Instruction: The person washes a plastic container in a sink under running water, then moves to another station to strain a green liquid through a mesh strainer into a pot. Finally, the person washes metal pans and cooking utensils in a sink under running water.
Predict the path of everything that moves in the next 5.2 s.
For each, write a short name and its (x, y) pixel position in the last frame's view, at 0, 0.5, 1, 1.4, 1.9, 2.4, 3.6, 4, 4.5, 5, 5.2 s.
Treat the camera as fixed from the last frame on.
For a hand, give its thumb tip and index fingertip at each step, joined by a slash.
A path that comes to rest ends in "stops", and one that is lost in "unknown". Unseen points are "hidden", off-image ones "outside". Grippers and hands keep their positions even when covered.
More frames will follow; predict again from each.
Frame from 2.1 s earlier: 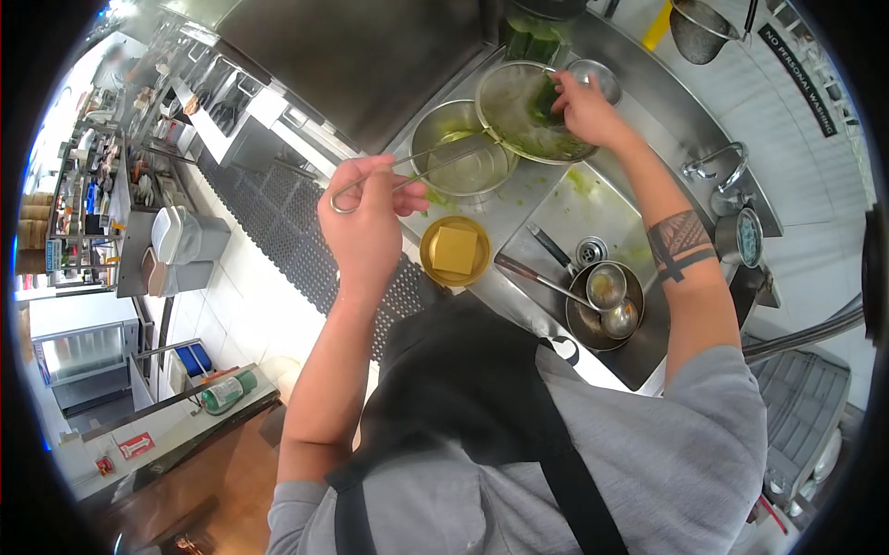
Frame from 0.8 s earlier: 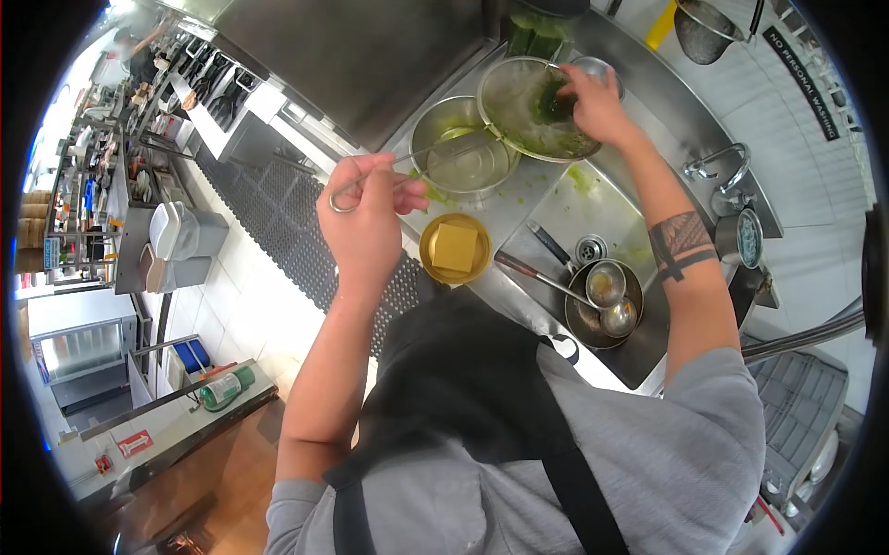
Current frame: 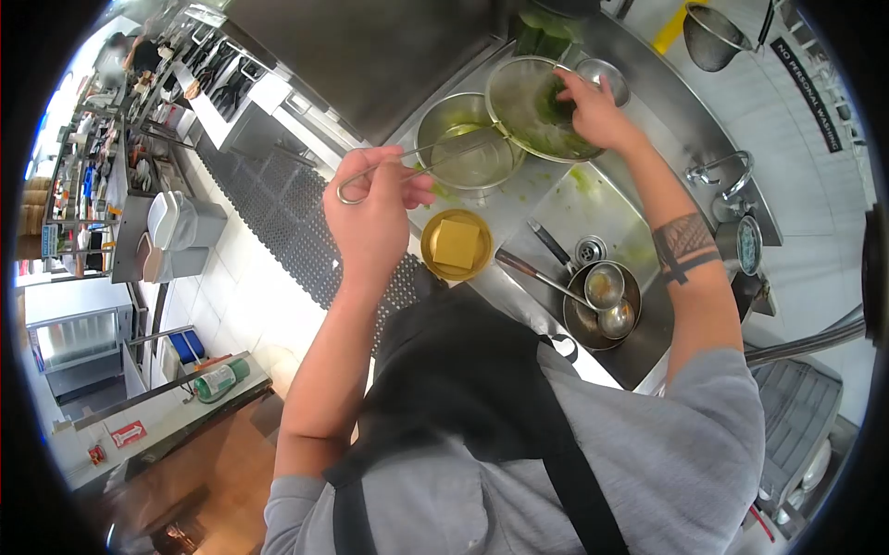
left hand: (391, 157)/(404, 150) (391, 156)/(404, 151) (391, 157)/(403, 153) (394, 156)/(406, 152) (393, 158)/(405, 152) (393, 163)/(405, 156) (399, 164)/(409, 160) (418, 180)/(419, 163) (474, 258)/(462, 242) (466, 253)/(449, 247) (469, 255)/(454, 240)
right hand: (584, 113)/(558, 73) (591, 117)/(569, 76) (582, 119)/(559, 78) (589, 121)/(567, 78) (580, 114)/(557, 72) (593, 108)/(580, 67) (590, 117)/(565, 74) (603, 106)/(588, 60) (592, 121)/(568, 73) stops

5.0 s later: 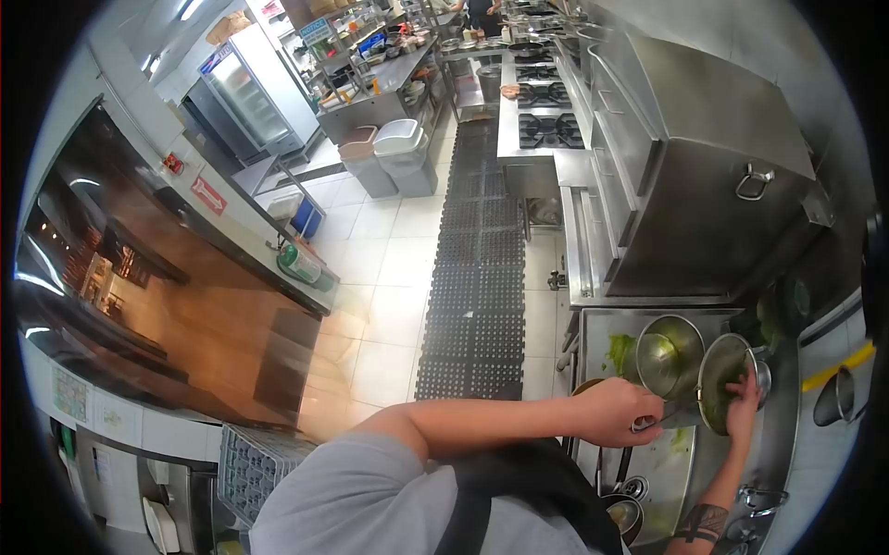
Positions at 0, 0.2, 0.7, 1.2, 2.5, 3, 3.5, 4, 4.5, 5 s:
long-handled mesh strainer: (725, 382) (726, 381) (730, 378) (744, 389) (676, 482) (681, 488) (694, 474) (688, 492) (700, 495) (665, 511)
left hand: (655, 429)/(649, 419) (657, 432)/(655, 418) (658, 426)/(655, 430) (653, 436)/(656, 440) (620, 504)/(645, 489) (673, 522)/(674, 521) (715, 497)/(715, 500) (658, 508)/(671, 495) (675, 514)/(677, 515) (626, 519)/(654, 511)
right hand: (736, 408)/(745, 367) (738, 407)/(748, 367) (703, 504)/(731, 488) outside (744, 507)/(757, 501) (730, 488)/(723, 485) (741, 497)/(736, 492) (733, 493)/(728, 494) (740, 493)/(734, 489) (742, 500)/(741, 498)

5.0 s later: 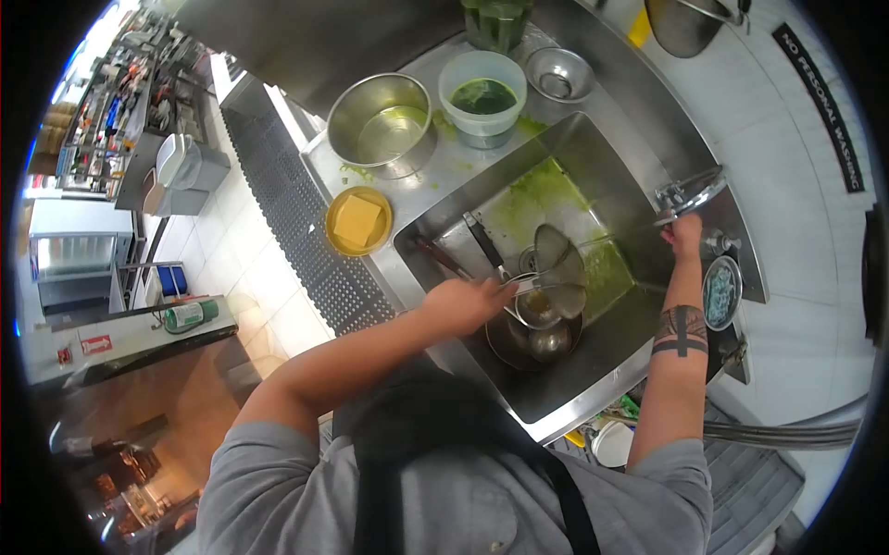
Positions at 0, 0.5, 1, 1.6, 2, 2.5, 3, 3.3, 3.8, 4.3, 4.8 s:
long-handled mesh strainer: (558, 271) (439, 121) (366, 121) (375, 110) stops
round yellow lid: (358, 221) (358, 221) (358, 221) (358, 221) (361, 222) (460, 73) (456, 47) (466, 53) stops
small steel bowl: (536, 304) (536, 304) (536, 304) (536, 304) (536, 304) (536, 304) (536, 304) (536, 304) (539, 301) (560, 244) (575, 210)
steel ladle with wooden handle: (549, 341) (549, 341) (549, 341) (549, 341) (549, 341) (549, 341) (549, 341) (549, 341) (525, 331) (544, 340) (548, 341)
left hand: (478, 311)/(512, 282) (347, 292)/(353, 258) (277, 221)/(298, 208) (253, 175)/(287, 181) (262, 189)/(284, 193) (274, 237)/(286, 241) (268, 270)/(277, 272) (320, 309)/(326, 303) (476, 282)/(481, 274) (490, 273)/(492, 268) (471, 298)/(472, 294)
right hand: (674, 207)/(672, 206) (633, 250)/(628, 250) (500, 95)/(505, 105) (476, 79)/(486, 88) (379, 237)/(394, 241) (445, 106)/(447, 103) (442, 82)/(439, 73) (563, 242)/(567, 246) (557, 320)/(563, 322) (578, 257)/(579, 263) (678, 199)/(703, 196)

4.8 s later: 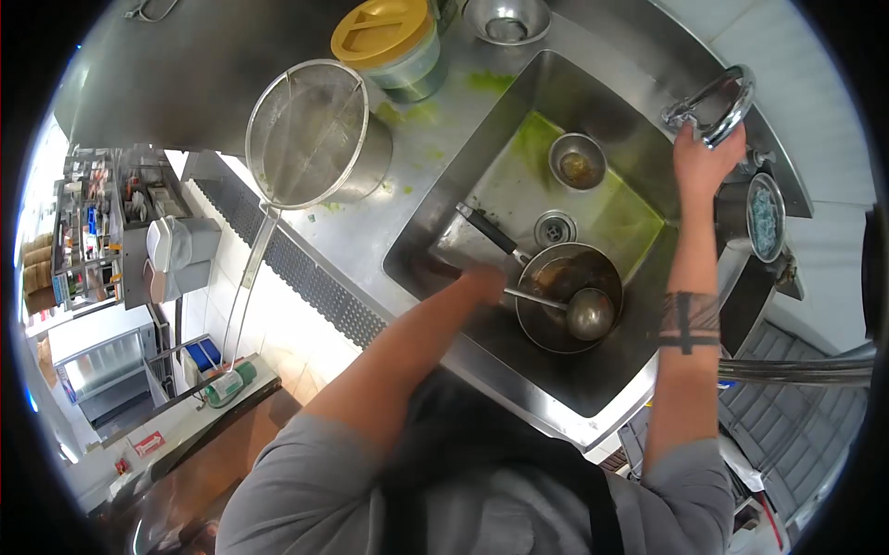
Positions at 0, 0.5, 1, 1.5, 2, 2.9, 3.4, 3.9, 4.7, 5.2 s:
steel ladle with wooden handle: (589, 314) (608, 206) (631, 191) (638, 198) (638, 210) (630, 183) (664, 199) (626, 224) (629, 230) (612, 192)
blue sponge: (764, 218) (764, 218) (764, 218) (764, 218) (764, 218) (762, 204) (712, 221) (648, 241) (628, 214) (594, 254)
left hand: (492, 296)/(493, 290) (503, 286)/(493, 279) (518, 312)/(505, 311) (506, 304)/(493, 292) (534, 308)/(521, 303) (642, 186)/(651, 199) (613, 303)/(627, 287) (523, 326)/(557, 273) (505, 292)/(546, 257) (550, 275)/(552, 253)
right hand: (695, 121)/(723, 110) (635, 161)/(656, 156) (612, 153)/(614, 155) (650, 156)/(638, 159) (650, 182)/(629, 175) (762, 211)/(775, 196) (638, 219)/(648, 226) (655, 228)/(667, 237) (629, 218)/(632, 209) (606, 246)/(603, 240)

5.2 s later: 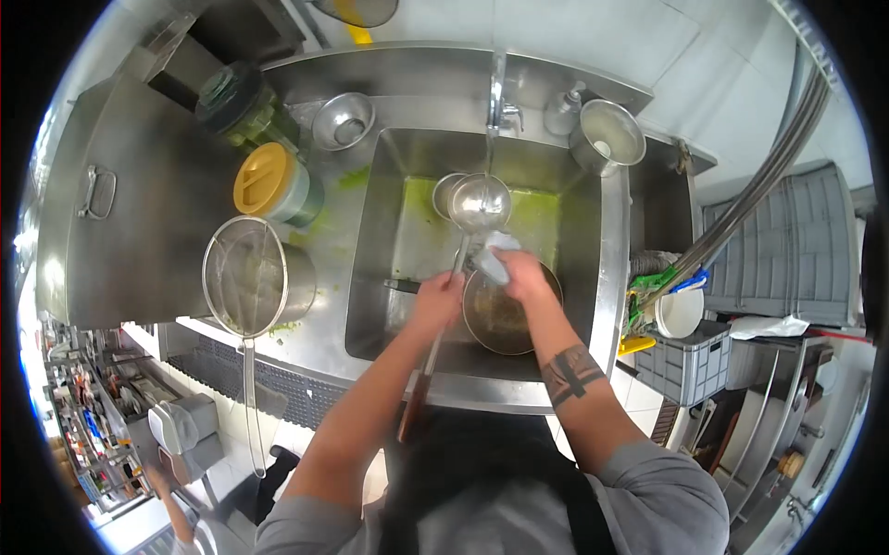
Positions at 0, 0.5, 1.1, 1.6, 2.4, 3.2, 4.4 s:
steel ladle with wooden handle: (479, 204) (519, 239) (465, 222) (479, 295) (447, 226) (447, 212) (450, 176)
blue sponge: (493, 257) (528, 207) (550, 210) (517, 183) (521, 220) (616, 115) (609, 132)
left hand: (465, 290)/(461, 275) (457, 324)/(461, 303) (455, 309)/(451, 306) (452, 334)/(450, 324) (484, 309)/(478, 302) (479, 247)/(476, 259) (448, 281)/(454, 277)
right hand: (496, 245)/(493, 242) (529, 192)/(512, 204) (539, 212)/(525, 199) (501, 188)/(498, 185) (508, 221)/(492, 219) (607, 125)/(615, 117) (462, 149)/(469, 165)

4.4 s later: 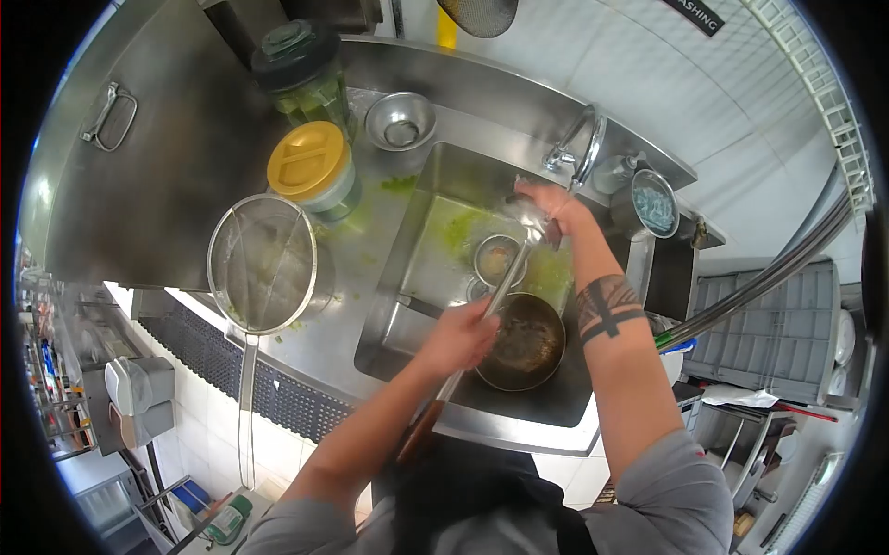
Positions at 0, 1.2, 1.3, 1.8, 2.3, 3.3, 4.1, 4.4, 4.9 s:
steel ladle with wooden handle: (529, 219) (512, 125) (511, 115) (473, 153) (464, 152) stops
frying pan with black handle: (520, 341) (520, 341) (520, 341) (520, 341) (517, 341) (535, 263) (536, 261) (528, 271) (522, 280)
blue sponge: (654, 204) (654, 204) (654, 204) (654, 204) (654, 204) (654, 204) (668, 197) (578, 282) (542, 274)
left hand: (500, 322)/(503, 317) (489, 218)/(467, 233) (490, 210)/(471, 227) (460, 219)/(447, 233) (477, 321)/(481, 299) (517, 322)/(506, 324) (517, 322)/(513, 311) (511, 330)/(504, 318) (496, 341)/(491, 330)
right hand: (520, 186)/(519, 202) (542, 263)/(536, 263) (530, 287)/(524, 284) (525, 209)/(519, 209) (581, 166)/(571, 163) (589, 194)/(577, 206) (665, 202)/(677, 186) (585, 276)/(593, 262) (544, 271)/(545, 265)

